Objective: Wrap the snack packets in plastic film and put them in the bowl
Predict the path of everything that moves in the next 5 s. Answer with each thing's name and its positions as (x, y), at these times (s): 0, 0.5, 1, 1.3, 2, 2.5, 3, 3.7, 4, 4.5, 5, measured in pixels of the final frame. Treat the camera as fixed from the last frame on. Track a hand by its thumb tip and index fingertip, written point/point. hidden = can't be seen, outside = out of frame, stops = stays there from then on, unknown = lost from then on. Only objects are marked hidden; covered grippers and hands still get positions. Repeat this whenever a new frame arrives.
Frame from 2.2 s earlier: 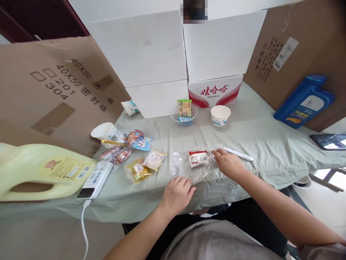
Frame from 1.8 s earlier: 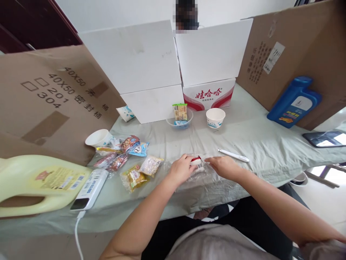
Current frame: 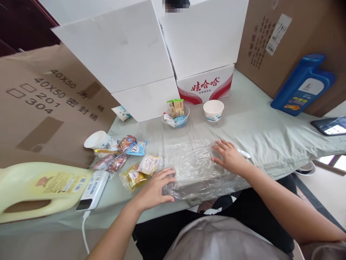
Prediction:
clear plastic film sheet: (194, 168) (195, 166) (199, 166) (198, 164) (198, 161) (201, 160) (199, 162) (201, 159) (200, 157) (199, 157) (208, 169)
left hand: (173, 197)/(177, 182) (178, 177)/(180, 178) (176, 180)/(176, 173) (177, 176)/(175, 178) (172, 157)/(171, 149) (202, 169)/(202, 154) (186, 174)/(182, 156) (172, 164)/(174, 163) (174, 158)/(174, 154) (199, 175)/(196, 157) (204, 172)/(201, 161)
right hand: (212, 157)/(212, 146) (220, 184)/(209, 180) (229, 168)/(225, 165) (230, 166)/(228, 164) (219, 148)/(222, 140) (227, 143)/(228, 139) (215, 162)/(214, 146) (231, 155)/(229, 155) (224, 149)/(225, 146) (207, 174)/(205, 154) (225, 194)/(218, 194)

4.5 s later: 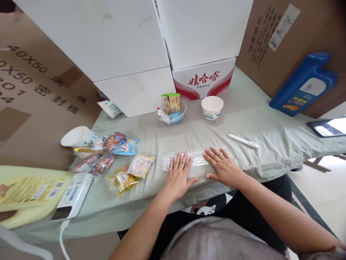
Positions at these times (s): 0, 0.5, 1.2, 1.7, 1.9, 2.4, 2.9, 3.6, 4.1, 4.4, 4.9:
clear plastic film sheet: (197, 158) (206, 172) (197, 158) (197, 160) (197, 157) (199, 160) (198, 160) (198, 147) (206, 120) hidden hidden
left hand: (197, 177)/(193, 158) (202, 175)/(199, 163) (191, 174)/(192, 157) (186, 154)/(192, 155) (185, 155)/(193, 155) (195, 159)/(196, 151) (197, 163)/(200, 156) (191, 156)/(193, 150) (190, 156)/(193, 151) (190, 157)/(194, 151) (182, 156)/(186, 153)
right hand: (205, 176)/(203, 155) (225, 200)/(217, 200) (192, 148)/(188, 143) (193, 146)/(189, 142) (197, 144)/(194, 139) (212, 188)/(205, 177) (202, 171)/(197, 172) (203, 141)/(199, 139) (210, 121)/(204, 120) (204, 106)/(205, 105) (216, 115)/(216, 115)

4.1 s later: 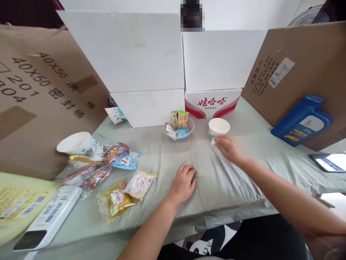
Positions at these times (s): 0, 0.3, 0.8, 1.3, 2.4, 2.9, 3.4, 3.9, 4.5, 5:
clear plastic film wrapper: (139, 184) (139, 184) (139, 184) (187, 180) (198, 183) (198, 182) (202, 185) (199, 181) (201, 178) (204, 187)
yellow snack packet: hidden hidden hidden (187, 180) (196, 183) (193, 181) (199, 183) (200, 182) (195, 180) (200, 188)
yellow snack packet: hidden hidden hidden (189, 181) (199, 183) (197, 181) (202, 184) (203, 183) (198, 179) (204, 188)
left hand: (195, 178)/(199, 172) (195, 179)/(199, 172) (188, 177)/(192, 174) (186, 184)/(187, 170) (195, 187)/(191, 175) (181, 179)/(181, 181) (194, 184)/(195, 184) (183, 182)/(178, 180) (183, 182)/(186, 176) (185, 195)/(195, 190)
right hand: (218, 143)/(212, 141) (210, 126)/(211, 125) (223, 137)/(223, 136) (241, 171)/(234, 167) (209, 177)/(206, 178) (224, 179)/(222, 181) (217, 188)/(221, 167) (215, 172)/(214, 175) (211, 181)/(207, 175) (216, 218)/(209, 221)

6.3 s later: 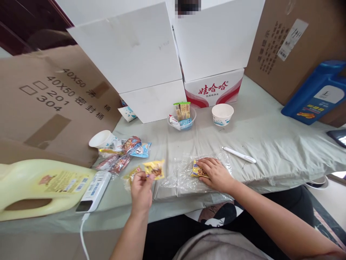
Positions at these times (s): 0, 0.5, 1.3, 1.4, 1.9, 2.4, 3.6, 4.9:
clear plastic film wrapper: (190, 176) (193, 175) (191, 176) (191, 176) (193, 177) (201, 171) (209, 173) (209, 161)
yellow snack packet: (154, 170) (182, 114) (188, 121) stops
yellow snack packet: (200, 169) (200, 169) (200, 163) (193, 149) (185, 117) stops
white pen-shaped cutter: (240, 155) (240, 155) (240, 155) (240, 155) (240, 155) (242, 155) (247, 151) (247, 151)
left hand: (153, 174)/(146, 177) (180, 118)/(175, 116) (192, 165)/(197, 158) (186, 150)/(186, 145) (202, 150)/(204, 152) (194, 171)/(188, 155) (176, 198)/(181, 198) (202, 169)/(202, 159)
right hand: (200, 178)/(196, 163) (200, 178)/(196, 164) (204, 175)/(203, 152) (204, 174)/(203, 151) (203, 174)/(200, 159) (208, 169)/(214, 148) (238, 192)/(229, 189) (227, 148)/(229, 149)

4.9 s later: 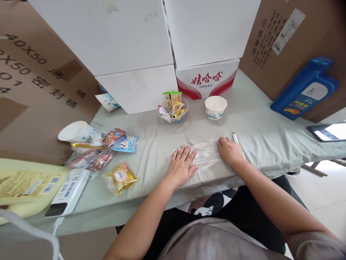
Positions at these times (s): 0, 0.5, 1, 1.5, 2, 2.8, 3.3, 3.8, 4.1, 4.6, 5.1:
clear plastic film wrapper: (201, 155) (198, 159) (198, 166) (193, 166) (189, 165) (190, 164) (192, 165) (194, 170) (191, 168) (193, 165) (196, 169)
left hand: (194, 163)/(194, 153) (191, 166)/(192, 153) (182, 185)/(182, 178) (171, 183)/(175, 182) (212, 171)/(214, 171) (212, 166)/(214, 160) (216, 170)/(219, 171) (216, 189)/(221, 187) (210, 176)/(213, 174) (211, 157)/(217, 157) (211, 159)/(218, 159)
right hand: (219, 141)/(220, 142) (205, 175)/(201, 156) (231, 179)/(227, 167) (228, 168)/(222, 160) (224, 151)/(216, 149) (222, 151)/(215, 149) (222, 151)/(215, 149) (221, 151)/(215, 149) (221, 151)/(216, 149) (232, 152)/(225, 148) (216, 176)/(221, 177)

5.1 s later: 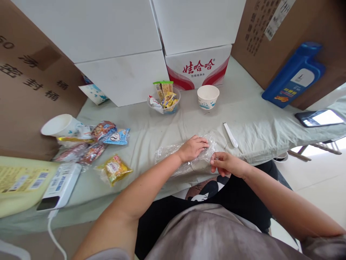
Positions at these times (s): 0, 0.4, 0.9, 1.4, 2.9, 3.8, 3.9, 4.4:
clear plastic film wrapper: (188, 157) (188, 156) (188, 157) (188, 156) (186, 155) (204, 166) (200, 159) (199, 149)
left hand: (204, 148)/(210, 148) (203, 149)/(211, 149) (207, 154)/(211, 148) (209, 166)/(210, 147) (156, 157)/(154, 153) (206, 190)/(207, 172) (202, 185)/(204, 165) (199, 176)/(203, 163)
right hand: (208, 162)/(213, 164) (213, 164)/(204, 162) (226, 168)/(218, 166) (212, 147)/(205, 142) (212, 146)/(211, 139) (218, 191)/(210, 195) (209, 169)/(202, 167) (200, 140)/(198, 134)

